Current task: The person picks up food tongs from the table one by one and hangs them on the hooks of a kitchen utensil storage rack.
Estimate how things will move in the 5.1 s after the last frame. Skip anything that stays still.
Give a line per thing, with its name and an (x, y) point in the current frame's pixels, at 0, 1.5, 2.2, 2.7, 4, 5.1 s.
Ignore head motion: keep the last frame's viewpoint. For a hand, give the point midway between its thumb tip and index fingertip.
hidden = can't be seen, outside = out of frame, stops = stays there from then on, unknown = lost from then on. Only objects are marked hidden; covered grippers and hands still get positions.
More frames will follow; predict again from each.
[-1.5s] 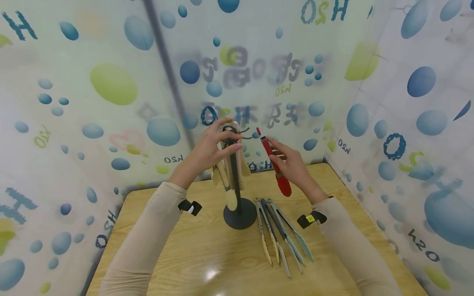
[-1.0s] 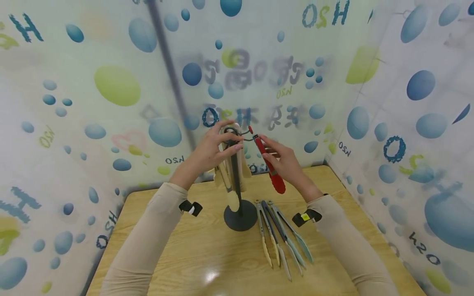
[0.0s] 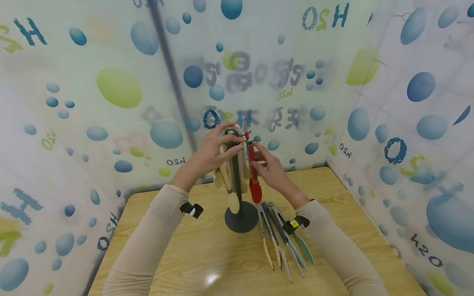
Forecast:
red tongs: (253, 169) (242, 166) stops
light teal tongs: (292, 234) (292, 233) (290, 233) (290, 230) (272, 175) (255, 178)
right hand: (248, 152) (272, 211) (273, 215) (277, 212) (260, 157) (248, 157)

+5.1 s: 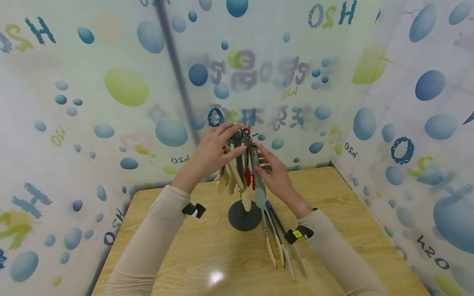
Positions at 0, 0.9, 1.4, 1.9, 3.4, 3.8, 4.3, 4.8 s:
dark blue tongs with grey tips: (284, 238) (284, 238) (284, 238) (284, 238) (289, 232) (290, 224) (287, 209) (282, 189)
right hand: (252, 156) (251, 154) (254, 157) (265, 198) (282, 214) (283, 204) (282, 193) (279, 178)

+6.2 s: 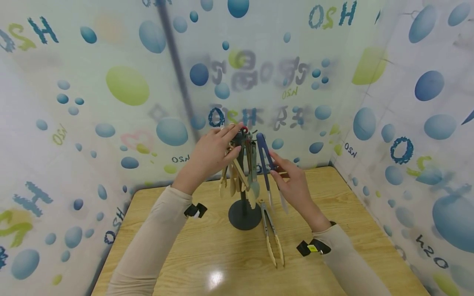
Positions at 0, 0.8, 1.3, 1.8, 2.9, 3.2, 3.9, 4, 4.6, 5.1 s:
dark blue tongs with grey tips: (270, 170) (268, 171) (266, 171) (261, 172) (258, 171) (256, 171) (252, 173) (254, 173) (255, 168) (255, 168)
right hand: (266, 162) (265, 162) (263, 163) (261, 164) (256, 165) (255, 165) (255, 167) (255, 168) (263, 201) (259, 220)

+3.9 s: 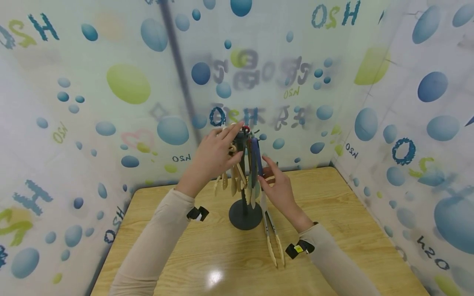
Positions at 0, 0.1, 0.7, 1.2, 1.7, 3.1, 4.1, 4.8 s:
steel tongs with cream tips: (271, 235) (271, 235) (271, 235) (271, 235) (272, 235) (281, 184) (268, 172) (262, 170)
right hand: (256, 167) (257, 168) (264, 201) (260, 220) (264, 216) (274, 176) (263, 166) (258, 166)

